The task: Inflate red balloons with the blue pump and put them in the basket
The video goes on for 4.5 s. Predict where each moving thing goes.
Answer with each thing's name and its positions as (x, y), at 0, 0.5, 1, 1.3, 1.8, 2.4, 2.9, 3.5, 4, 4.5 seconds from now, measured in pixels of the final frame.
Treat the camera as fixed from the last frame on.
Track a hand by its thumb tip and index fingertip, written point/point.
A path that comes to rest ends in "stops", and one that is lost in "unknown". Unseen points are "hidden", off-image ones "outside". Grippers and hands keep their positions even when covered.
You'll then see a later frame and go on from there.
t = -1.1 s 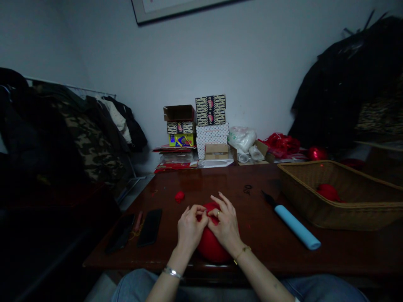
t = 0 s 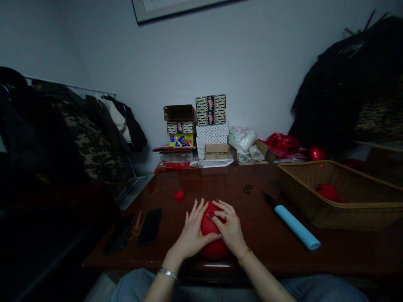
large inflated red balloon: (213, 231) (214, 229) (215, 228) (217, 224) (218, 224) (217, 224) (220, 225) (221, 223) (221, 222) (233, 207)
left hand: (217, 235)/(209, 204) (217, 254)/(209, 205) (215, 255)/(208, 205) (212, 245)/(210, 204) (214, 244)/(212, 204) (215, 219)/(215, 205) (213, 213)/(218, 207) (215, 217)/(218, 207) (218, 222)/(222, 208) (227, 212)/(232, 200)
right hand: (213, 216)/(210, 216) (213, 223)/(213, 210) (217, 243)/(221, 205) (221, 248)/(221, 205) (223, 240)/(222, 206) (218, 217)/(213, 215) (222, 212)/(220, 215) (219, 245)/(227, 201) (223, 249)/(227, 202) (234, 226)/(239, 194)

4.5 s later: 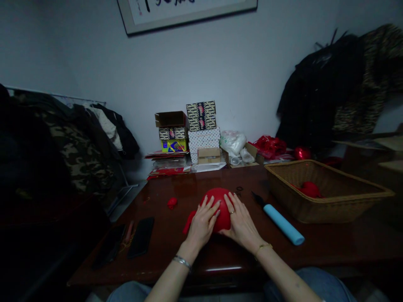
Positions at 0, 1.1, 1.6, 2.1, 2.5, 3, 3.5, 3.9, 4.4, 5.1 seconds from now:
large inflated red balloon: (219, 210) (258, 182) (289, 170) (313, 164) (318, 171) (312, 178) (310, 184) stops
right hand: (224, 229)/(226, 197) (265, 200)/(268, 175) (290, 188)/(304, 163) (311, 181)/(333, 157) (319, 185)/(336, 163) (322, 187)/(325, 171) (307, 183)/(310, 166) (272, 190)/(273, 174) (237, 217)/(238, 202) (235, 228)/(241, 215)

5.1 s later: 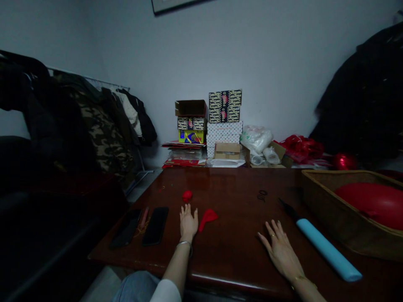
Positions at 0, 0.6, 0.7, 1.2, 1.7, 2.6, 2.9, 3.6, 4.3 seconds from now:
small red balloon: (187, 196) (187, 196) (189, 193) (202, 192) (219, 202) (217, 206) (220, 207) (214, 207) (216, 205)
blue hand pump: (322, 244) (322, 244) (326, 245) (306, 237) (265, 240) (266, 246) (264, 248) (260, 252) (253, 249)
left hand: (195, 210)/(189, 205) (189, 198)/(185, 197) (189, 199)/(186, 198) (196, 193)/(198, 189) (217, 203)/(217, 201) (223, 204)/(221, 201) (221, 203)/(223, 201) (219, 202)/(223, 201) (220, 201)/(226, 204)
right hand: (259, 238)/(266, 223) (275, 229)/(279, 218) (288, 226)/(293, 216) (295, 229)/(300, 218) (260, 239)/(256, 217) (265, 247)/(258, 224) (261, 248)/(255, 224) (255, 250)/(254, 227) (249, 249)/(249, 227)

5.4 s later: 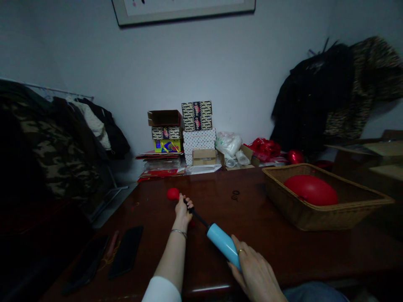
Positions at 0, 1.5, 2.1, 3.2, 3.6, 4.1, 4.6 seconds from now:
small red balloon: (173, 194) (181, 200) (185, 200) (189, 201) (181, 204) (185, 200) (187, 207)
blue hand pump: (230, 249) (235, 250) (222, 241) (227, 239) (234, 251) (232, 243) (224, 241)
left hand: (182, 194)/(184, 198) (190, 201)/(193, 207) (193, 203)/(195, 208) (200, 204)/(202, 209) (190, 202)/(192, 207) (195, 203)/(198, 207) (194, 201)/(196, 207)
right hand: (236, 262)/(232, 238) (238, 256)/(237, 238) (227, 248)/(227, 233) (227, 243)/(229, 229) (233, 256)/(235, 240) (232, 247)/(233, 232) (223, 248)/(227, 231)

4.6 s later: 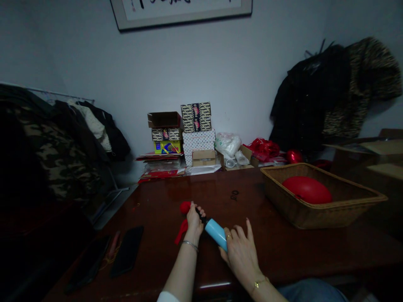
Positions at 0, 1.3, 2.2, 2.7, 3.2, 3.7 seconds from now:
small red balloon: (186, 207) (178, 201) (174, 202) (166, 205) (169, 203) (175, 203)
blue hand pump: (222, 239) (219, 239) (222, 242) (223, 248) (229, 250) (216, 244)
left hand: (193, 201)/(195, 207) (192, 201)/(194, 208) (187, 205)/(190, 211) (180, 206)/(182, 211) (181, 205)/(184, 210) (188, 207)/(191, 214)
right hand: (221, 246)/(225, 229) (216, 243)/(221, 229) (216, 247)/(222, 232) (219, 255)/(223, 236) (223, 257)/(229, 239) (210, 249)/(217, 236)

